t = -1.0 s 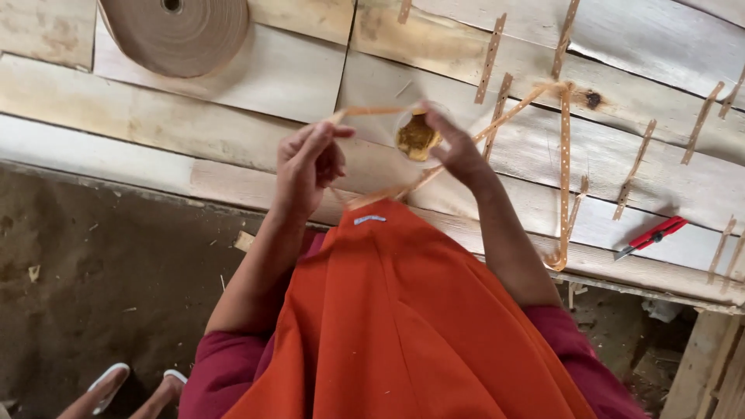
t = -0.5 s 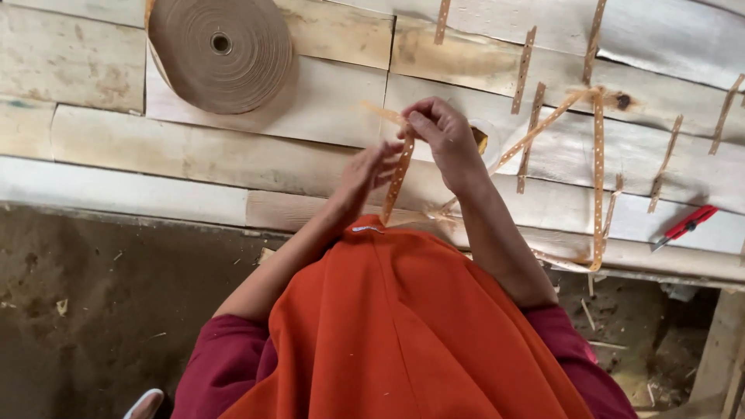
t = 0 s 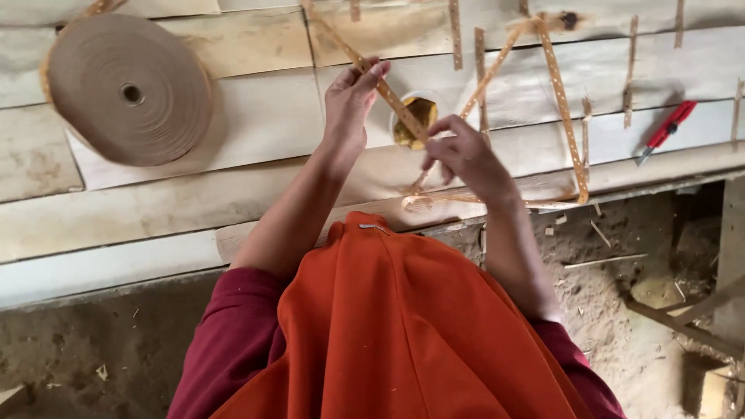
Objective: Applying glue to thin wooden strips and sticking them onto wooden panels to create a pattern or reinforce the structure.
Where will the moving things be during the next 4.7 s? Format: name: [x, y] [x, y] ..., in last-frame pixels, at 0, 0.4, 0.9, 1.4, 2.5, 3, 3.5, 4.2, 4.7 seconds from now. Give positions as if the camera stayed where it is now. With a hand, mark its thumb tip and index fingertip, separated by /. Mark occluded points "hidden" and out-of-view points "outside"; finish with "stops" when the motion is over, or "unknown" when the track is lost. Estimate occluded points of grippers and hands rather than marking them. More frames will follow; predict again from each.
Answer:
long perforated brown tape strip: [407, 119] [424, 135] [427, 144] [415, 104] [325, 101] [321, 97] [317, 90] [320, 96] [322, 99]
left hand: [384, 69]/[379, 61] [407, 94]/[409, 86] [413, 92]/[418, 89] [368, 32]/[364, 1] outside outside outside [311, 15]/outside [318, 31]/outside
right hand: [426, 145]/[430, 139] [437, 124]/[454, 74] [404, 130]/[418, 59] [393, 110]/[397, 58] [327, 120]/[323, 129] stops

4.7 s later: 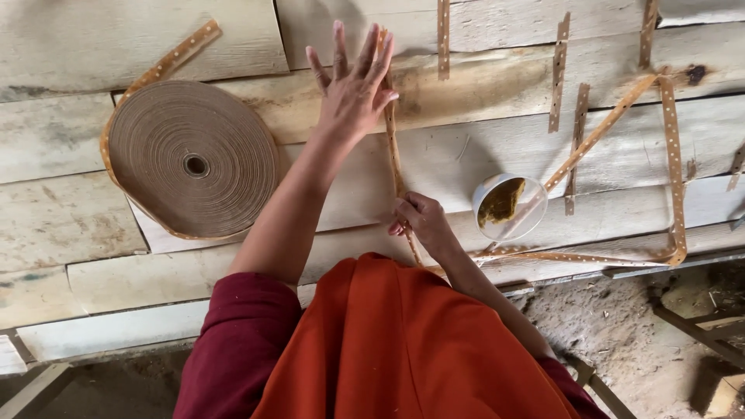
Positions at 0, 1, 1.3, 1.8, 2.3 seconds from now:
long perforated brown tape strip: [398, 180] [399, 189] [400, 198] stops
left hand: [395, 94]/[386, 39] [400, 130]/[399, 87] [401, 143]/[397, 87] [399, 149]/[404, 95] [399, 164]/[408, 138]
right hand: [395, 203]/[398, 218] [396, 208]/[396, 223] [397, 219]/[397, 234] stops

